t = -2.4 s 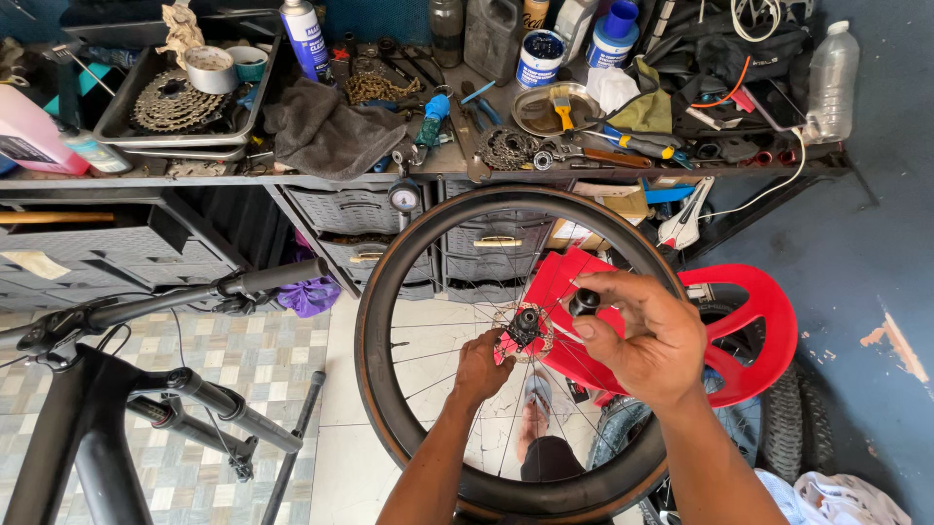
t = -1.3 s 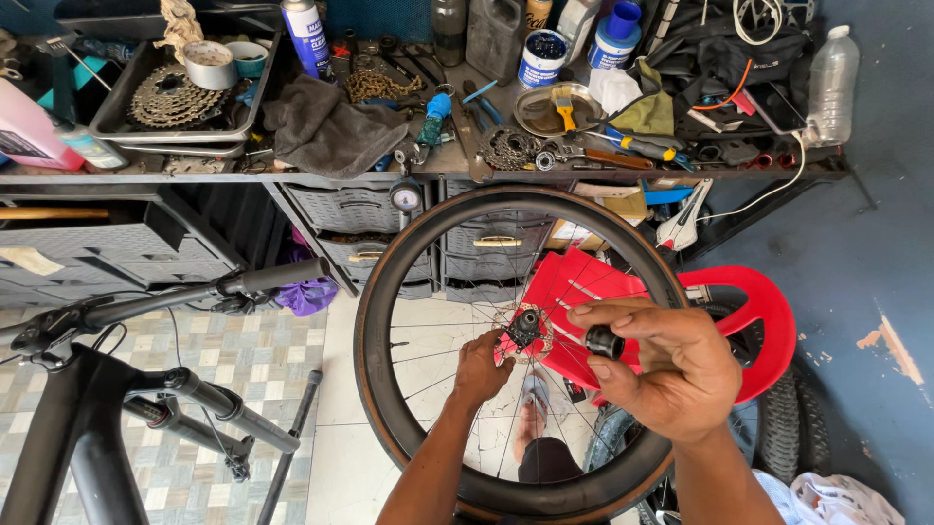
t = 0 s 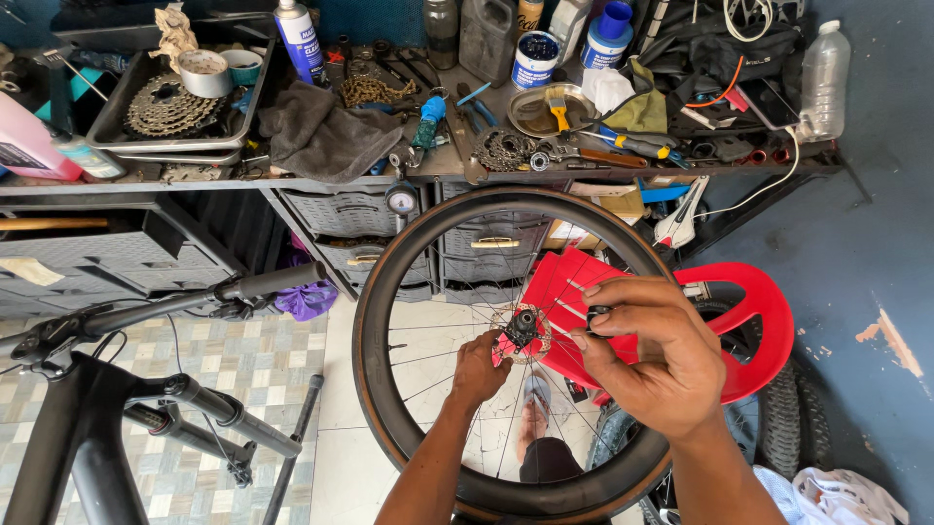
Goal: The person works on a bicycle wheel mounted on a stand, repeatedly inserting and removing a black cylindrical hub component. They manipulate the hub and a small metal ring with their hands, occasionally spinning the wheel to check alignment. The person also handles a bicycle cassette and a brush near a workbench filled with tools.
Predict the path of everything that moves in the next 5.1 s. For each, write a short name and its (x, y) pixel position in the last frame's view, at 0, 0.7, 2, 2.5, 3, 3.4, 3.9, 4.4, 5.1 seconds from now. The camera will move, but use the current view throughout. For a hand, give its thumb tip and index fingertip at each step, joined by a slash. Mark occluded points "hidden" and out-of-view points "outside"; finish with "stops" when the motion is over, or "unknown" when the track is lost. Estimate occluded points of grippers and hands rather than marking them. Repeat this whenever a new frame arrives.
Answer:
small black axle end cap: (598, 318) (604, 320) (676, 277) (692, 290) (697, 297) (707, 295) (689, 294) (542, 307) (526, 321)
right hand: (579, 336)/(605, 317) (582, 337)/(613, 310) (709, 284)/(668, 262) (726, 292)/(682, 275) (723, 293)/(687, 275) (728, 292)/(693, 278) (707, 285)/(682, 271) (542, 309)/(539, 294) (531, 325)/(525, 309)

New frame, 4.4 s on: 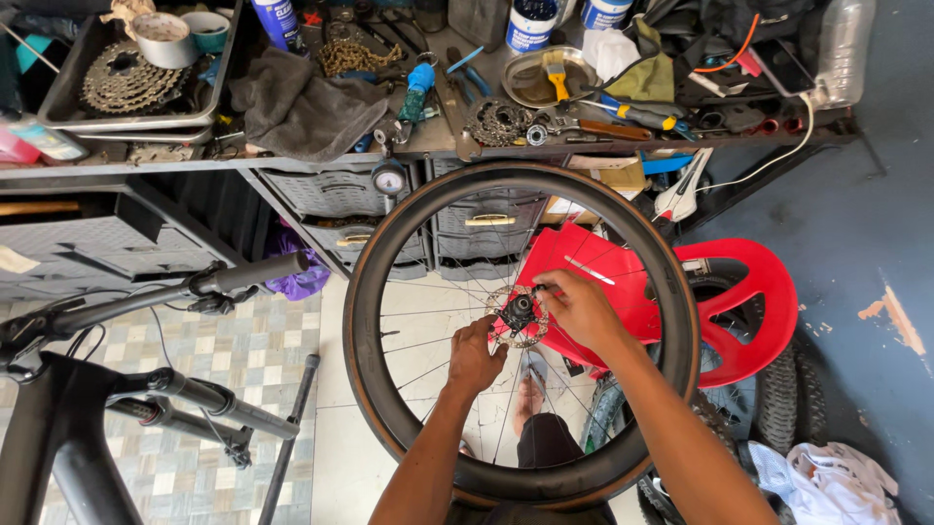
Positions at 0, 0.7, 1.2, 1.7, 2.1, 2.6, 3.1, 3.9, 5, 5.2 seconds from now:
small black axle end cap: (540, 292) (524, 305) (523, 305) (521, 305) (521, 306) (519, 306) (524, 311) hidden (528, 313) (534, 314)
left hand: (505, 346)/(493, 315) (503, 348)/(493, 319) (503, 349)/(493, 320) (504, 349)/(494, 320) (504, 348)/(494, 320) (504, 348)/(494, 323) (513, 332)/(496, 316) (527, 314)/(504, 332) (393, 391)/(368, 408) (382, 400)/(363, 406)
right hand: (540, 294)/(536, 278) (528, 309)/(522, 292) (527, 307)/(524, 295) (526, 309)/(524, 299) (526, 310)/(525, 303) (524, 310)/(523, 297) (541, 308)/(546, 293) (532, 315)/(529, 303) (518, 342)/(544, 316) (520, 346)/(549, 329)

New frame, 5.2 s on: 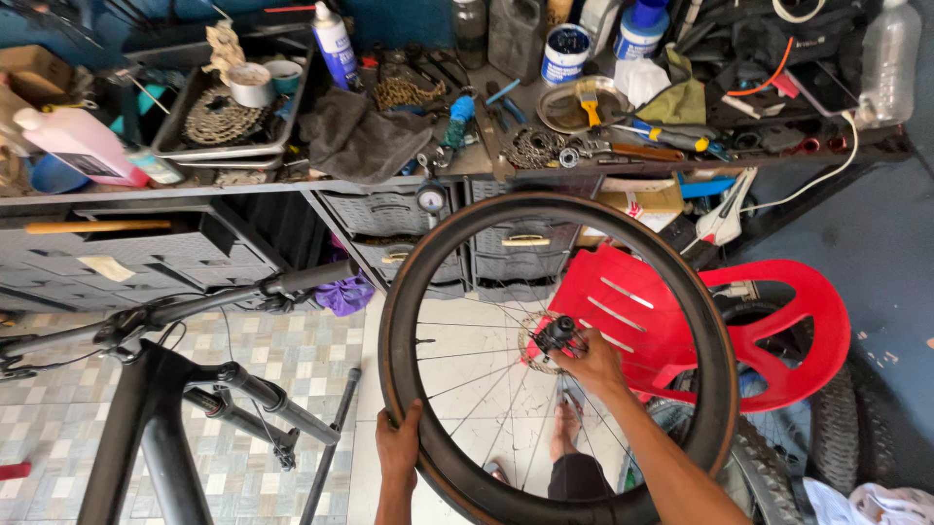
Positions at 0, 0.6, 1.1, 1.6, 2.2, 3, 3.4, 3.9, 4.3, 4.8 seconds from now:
black bicycle wheel with disc rotor: (558, 354) (525, 370) (496, 338) (535, 314) (466, 327) (463, 343) (457, 342) stops
small black axle end cap: (565, 325) (585, 344) (583, 330) (581, 318) (566, 317) (560, 334) stops
left hand: (419, 398)/(401, 404) (451, 402)/(420, 313) (467, 341)/(460, 303) (524, 396)/(528, 377) (525, 412)/(507, 395) (520, 426)/(504, 412) stops
right hand: (550, 355)/(580, 341) (556, 367)/(559, 357) (527, 348)/(531, 331) (539, 347)/(533, 326) (575, 332)/(571, 303) (559, 351)/(568, 338) (559, 329)/(562, 343) (559, 355)/(565, 328) (561, 344)/(557, 323) (555, 345)/(555, 327)

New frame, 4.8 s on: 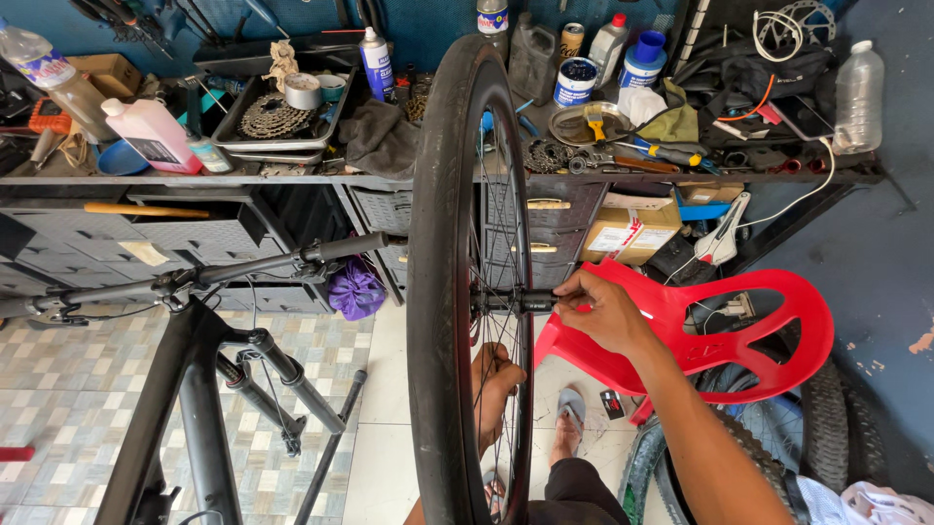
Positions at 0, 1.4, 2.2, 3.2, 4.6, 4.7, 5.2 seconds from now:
black bicycle wheel with disc rotor: (471, 302) (434, 302) (448, 301) (514, 296) (463, 295) (463, 295) (471, 293)
small black axle end cap: (559, 302) (547, 302) (549, 303) (529, 331) (559, 379) (559, 384) (547, 401)
left hand: (519, 374)/(508, 365) (505, 377)/(502, 361) (444, 366)/(472, 357) (527, 365)/(512, 360) (542, 394)/(523, 402) (542, 397)/(523, 405) (529, 402)/(519, 405)
right hand: (558, 312)/(559, 297) (546, 308)/(551, 297) (522, 351)/(540, 360) (531, 367)/(547, 376) (556, 391)/(567, 361) (552, 397)/(566, 368) (545, 406)/(554, 381)

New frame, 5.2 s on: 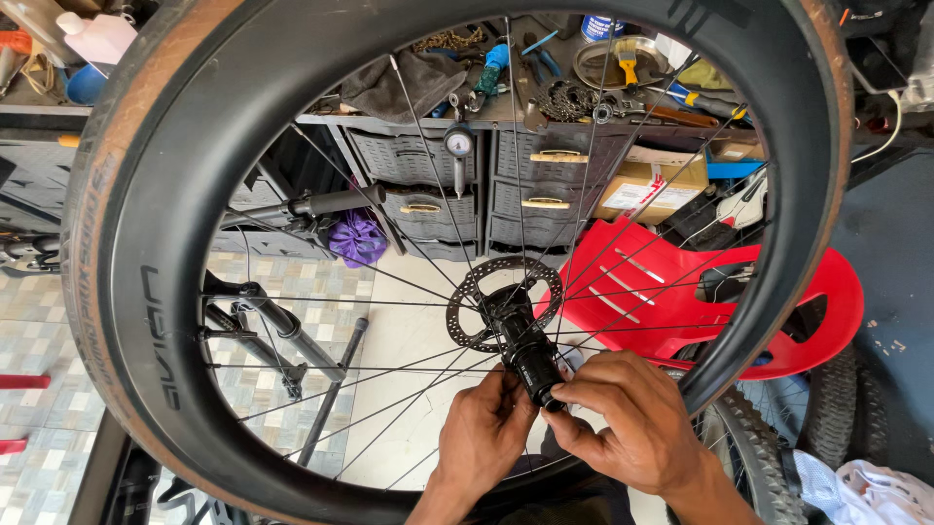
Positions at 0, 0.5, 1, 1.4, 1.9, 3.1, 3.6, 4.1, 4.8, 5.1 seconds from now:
black bicycle wheel with disc rotor: (474, 262) (468, 267) (455, 266) (443, 268) (454, 269) (456, 273) (449, 271) (440, 272) (431, 274) (439, 276)
small black axle end cap: (553, 403) (545, 385) (605, 364) (611, 352) hidden (611, 378) (605, 376) (595, 379) (596, 382) (613, 383)
left hand: (533, 388)/(521, 389) (506, 362)/(515, 388) (488, 333)/(501, 368) (484, 337)/(498, 370) (543, 392)/(515, 394) (559, 402)/(522, 405) (546, 379)/(513, 387) (537, 362)/(504, 381) (539, 365)/(497, 381) (552, 388)/(521, 393)
right hand: (550, 406)/(564, 383) (542, 386)/(555, 369) (607, 382)/(626, 348) (628, 371)/(616, 333) (593, 370)/(580, 356) (581, 383)/(578, 368) (566, 381)/(557, 348) (560, 385)/(545, 355) (560, 387)/(546, 357) (558, 401)/(582, 355)

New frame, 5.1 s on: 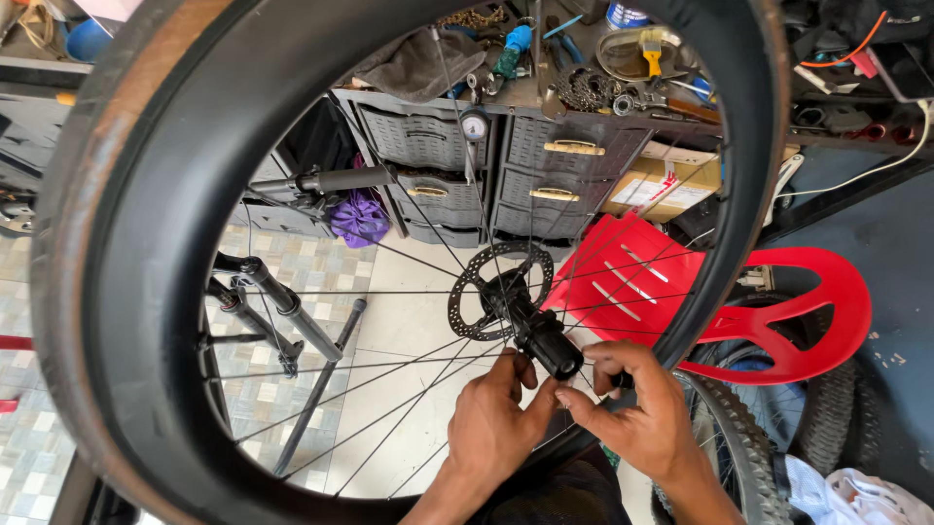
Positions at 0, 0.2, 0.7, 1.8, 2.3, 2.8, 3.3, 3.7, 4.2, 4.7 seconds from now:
black bicycle wheel with disc rotor: (445, 262) (442, 258) (408, 259) (376, 234) (402, 223) (386, 220) (378, 253) (378, 274) (398, 269) (424, 237)
small black axle end cap: (620, 379) (629, 388) (643, 369) hidden hidden hidden hidden hidden hidden hidden
black splined freehub body: (623, 105) (623, 105) (623, 105) (623, 105) (607, 114) (669, 50) (730, 71) (744, 130) (696, 171) (653, 199)
left hand: (557, 381)/(524, 384) (560, 391)/(531, 394) (535, 365)/(512, 375) (485, 258)/(481, 282) (498, 242)/(494, 271) (497, 243)/(491, 272) (498, 279)/(490, 308) (499, 304)/(489, 331) (501, 307)/(494, 333) (511, 313)/(506, 335)
right hand: (563, 395)/(590, 349) (570, 403)/(602, 368) (611, 379)/(605, 344) (628, 134)/(617, 109) (610, 145)/(598, 122) (669, 86)/(639, 99) (698, 128)/(647, 137) (710, 174)/(636, 192) (682, 198)/(611, 208) (663, 230)/(590, 234)

